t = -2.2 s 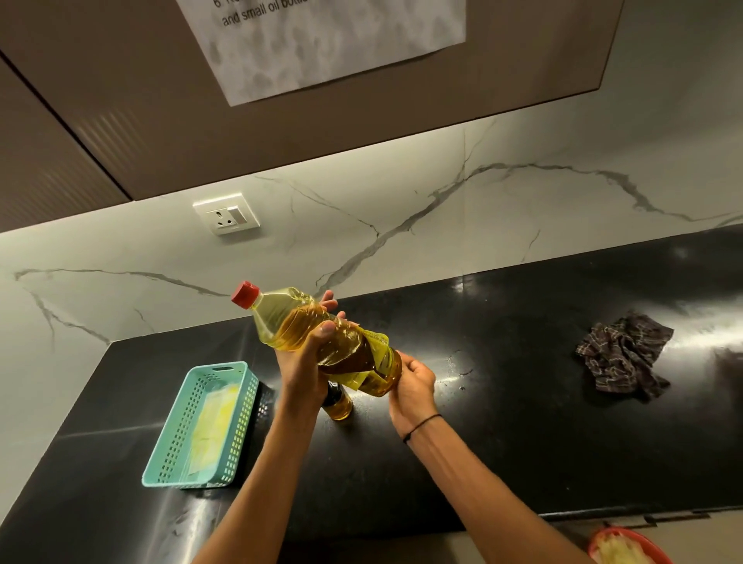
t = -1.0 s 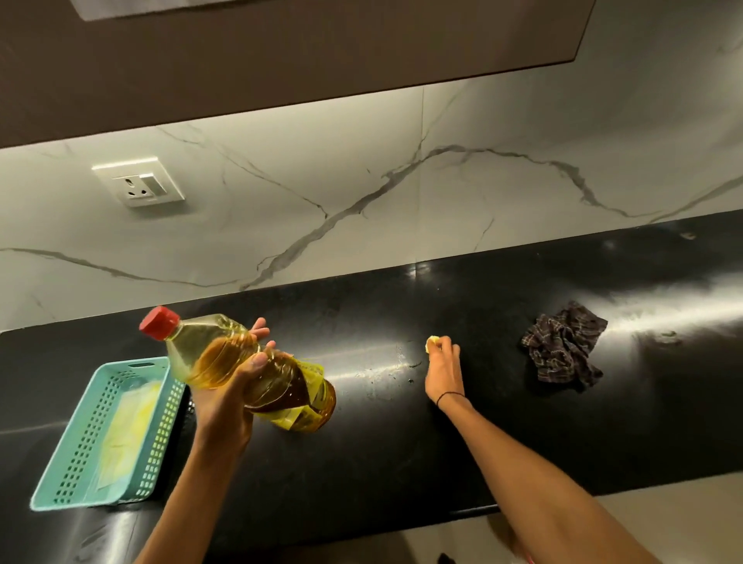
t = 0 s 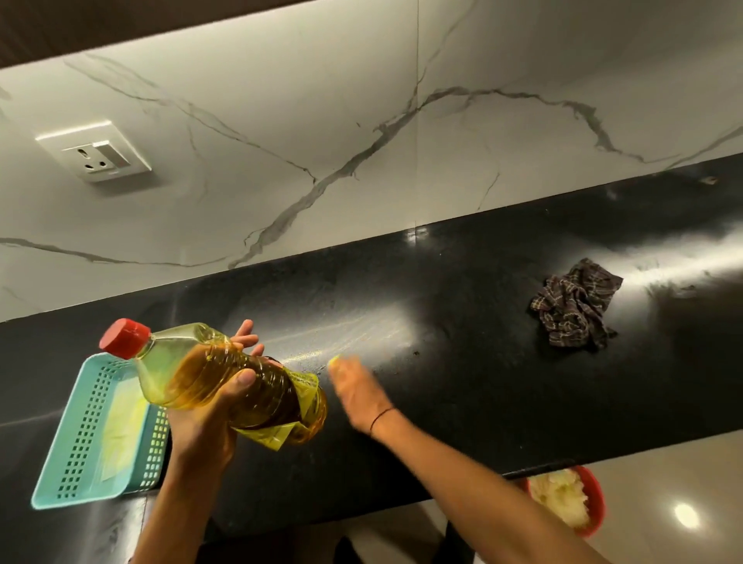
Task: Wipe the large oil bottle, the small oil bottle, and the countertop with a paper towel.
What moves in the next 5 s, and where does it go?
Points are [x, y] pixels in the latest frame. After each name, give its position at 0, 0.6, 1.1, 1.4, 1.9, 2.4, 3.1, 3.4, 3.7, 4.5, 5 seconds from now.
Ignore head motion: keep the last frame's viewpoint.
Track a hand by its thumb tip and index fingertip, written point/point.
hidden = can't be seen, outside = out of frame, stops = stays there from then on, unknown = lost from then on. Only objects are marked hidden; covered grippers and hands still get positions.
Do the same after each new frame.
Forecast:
large oil bottle with red cap: [223, 385] [202, 401] [223, 383] [241, 365] [270, 361] [347, 329] [401, 310] stops
small oil bottle with black cap: [273, 380] [273, 380] [273, 380] [273, 380] [273, 380] [273, 380] [273, 380] [273, 380] [273, 380] [257, 387] [287, 394]
folded yellowish paper towel: [334, 363] [394, 340] [451, 324] [354, 406] [466, 337] [395, 421] [458, 417] [432, 420] [385, 429] [376, 424] [249, 377]
left hand: [241, 379]/[239, 339] [221, 394]/[220, 354] [245, 379]/[242, 342] [263, 359]/[256, 325] [294, 352]/[273, 325] [372, 330]/[355, 308] [425, 322]/[393, 289] [365, 387]/[339, 361] [284, 408]/[239, 401] [282, 385]/[262, 383] [308, 414]/[294, 376]
right hand: [351, 380]/[337, 368] [402, 359]/[398, 347] [463, 341]/[454, 317] [374, 426]/[355, 401] [476, 354]/[467, 337] [407, 432]/[395, 419] [468, 415]/[463, 403] [444, 411]/[436, 404] [391, 426]/[389, 412] [380, 423]/[380, 408] [254, 372]/[257, 369]

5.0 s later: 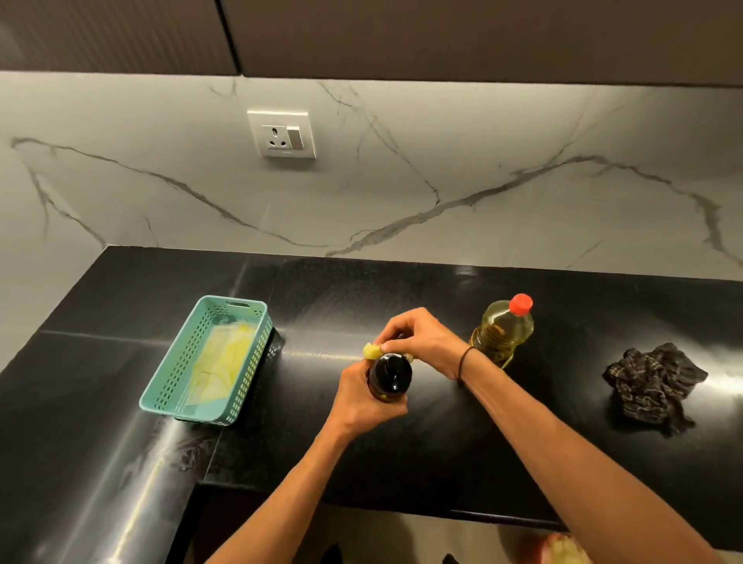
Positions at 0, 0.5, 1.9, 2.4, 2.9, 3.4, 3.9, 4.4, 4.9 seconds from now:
small oil bottle with black cap: [389, 378] [393, 383] [375, 361] [370, 357] [362, 350] [372, 343] [372, 352] [368, 333] [364, 328]
folded yellowish paper towel: [373, 351] [419, 369] [395, 390] [400, 388] [383, 372] [402, 341] [403, 359] [403, 375] [407, 372]
left hand: [404, 401]/[398, 365] [411, 414]/[401, 359] [396, 394]/[383, 354] [399, 392]/[373, 323] [386, 384]/[364, 322] [386, 384]/[381, 311] [393, 387]/[385, 299] [410, 363]/[395, 322] [405, 348]/[383, 317]
right hand: [380, 348]/[379, 347] [401, 365]/[399, 364] [410, 407]/[399, 400] [403, 376]/[400, 364] [387, 379]/[388, 348] [401, 325]/[396, 319] [392, 349]/[386, 354] [405, 359]/[398, 356] [408, 371]/[396, 356]

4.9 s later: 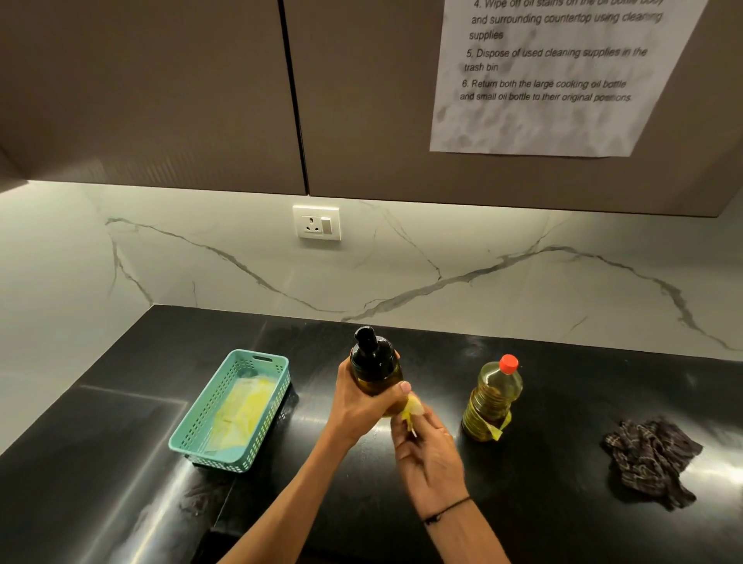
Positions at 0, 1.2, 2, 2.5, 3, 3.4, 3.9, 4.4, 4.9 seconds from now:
small oil bottle with black cap: [376, 369] [377, 366] [394, 397] [424, 416] [399, 376] [353, 372] [327, 368] [312, 362] [307, 368]
folded yellowish paper towel: [410, 409] [405, 362] [405, 384] [406, 398] [424, 404] [435, 407] [427, 424] [319, 429] [316, 449]
left hand: [408, 384]/[391, 362] [415, 372]/[398, 348] [416, 424]/[397, 335] [432, 446]/[421, 361] [408, 410]/[409, 384] [379, 388]/[364, 364] [352, 376]/[341, 366] [337, 372]/[334, 355] [333, 379]/[330, 363]
right hand: [410, 408]/[401, 396] [408, 380]/[410, 365] [403, 373]/[392, 372] [409, 384]/[404, 390] [393, 431]/[386, 429] [443, 417]/[440, 406] [438, 424]/[433, 422] [328, 441]/[319, 433] [322, 464]/[313, 457]

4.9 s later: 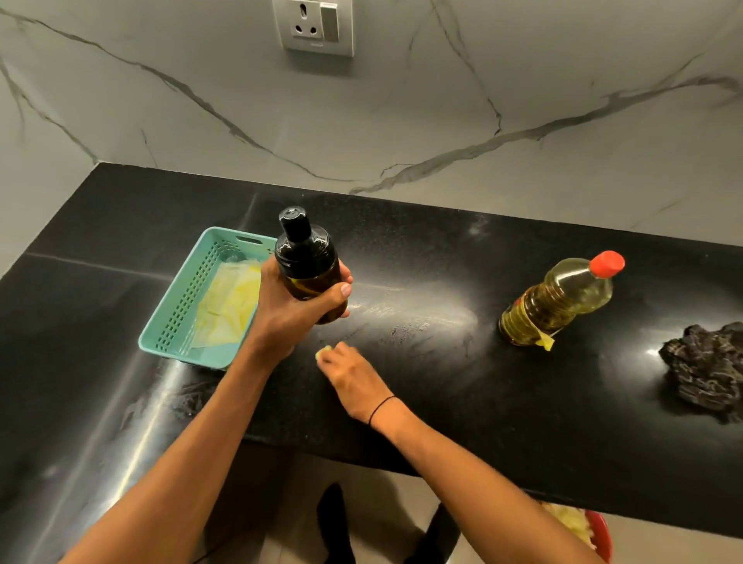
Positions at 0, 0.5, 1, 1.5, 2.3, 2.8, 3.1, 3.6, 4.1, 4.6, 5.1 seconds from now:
small oil bottle with black cap: [310, 265] [322, 271] [322, 277] [340, 271] [363, 285] [354, 289] [340, 286] [348, 293] [396, 305] [408, 314] [406, 322]
folded yellowish paper towel: [324, 352] [366, 341] [462, 326] [470, 344] [491, 365] [428, 363] [362, 339] [481, 329] [456, 382] [471, 373] [479, 364]
left hand: [352, 281]/[346, 259] [363, 289]/[357, 271] [363, 297]/[355, 277] [378, 293]/[364, 271] [403, 309]/[375, 282] [393, 307]/[364, 281] [379, 301]/[351, 280] [388, 305]/[360, 283] [430, 319]/[403, 294] [433, 334]/[413, 307] [402, 347]/[377, 299]
right hand: [331, 369]/[320, 360] [375, 350]/[368, 346] [472, 338]/[461, 331] [481, 365]/[469, 345] [495, 378]/[494, 362] [439, 385]/[429, 364] [376, 351]/[363, 340] [492, 342]/[482, 330] [460, 385]/[461, 372] [477, 379]/[480, 361] [489, 366]/[486, 351]

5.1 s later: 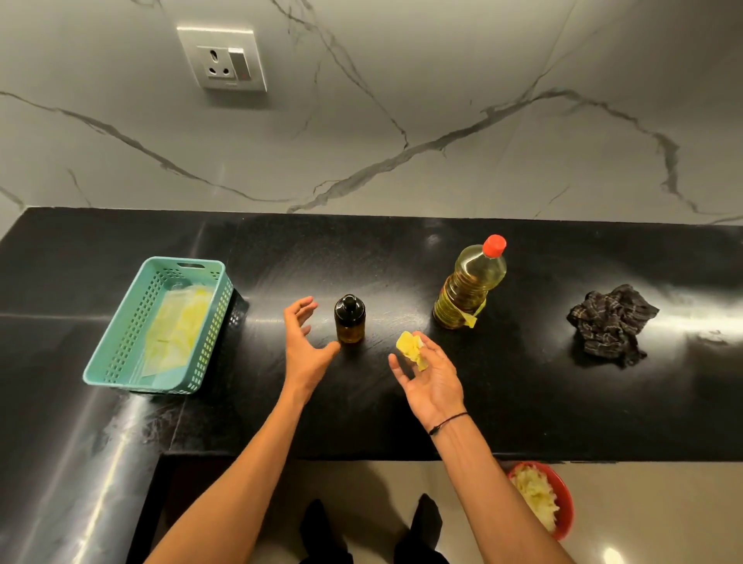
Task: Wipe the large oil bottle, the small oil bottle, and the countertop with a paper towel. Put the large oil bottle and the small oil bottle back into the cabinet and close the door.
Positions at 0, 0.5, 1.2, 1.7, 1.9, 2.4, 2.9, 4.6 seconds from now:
folded yellowish paper towel: [410, 348] [428, 351] [671, 520] outside [677, 549] [650, 548] hidden hidden
left hand: [341, 343]/[314, 304] [439, 351]/[433, 341] [662, 499]/[655, 476] [664, 463]/[663, 450] [655, 459]/[654, 446] [658, 450]/[656, 437] [643, 406]/[641, 396] outside
right hand: [416, 347]/[413, 336] [441, 351]/[435, 345] [673, 534]/[678, 532] outside outside outside [701, 503]/[705, 496] outside

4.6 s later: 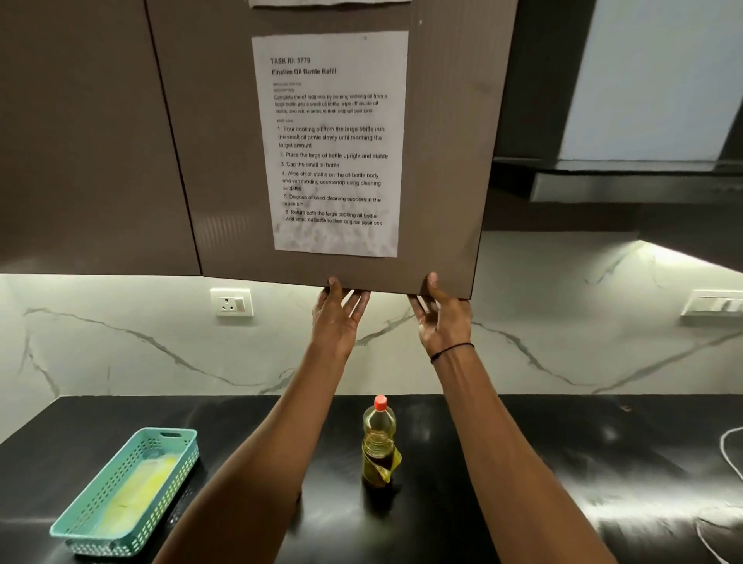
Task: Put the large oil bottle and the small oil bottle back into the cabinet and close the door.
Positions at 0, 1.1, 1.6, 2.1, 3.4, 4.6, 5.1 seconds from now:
small oil bottle with black cap: [285, 485] [285, 485] [285, 485] [285, 485] [288, 482] [329, 281] [372, 214]
brown cabinet door with instruction sheet: [337, 145] outside outside [76, 146] stops
right hand: [425, 279]/[436, 275] outside outside [231, 388]/[252, 345] [276, 496]/[287, 468] [305, 289]/[327, 270] [350, 221]/[370, 213]

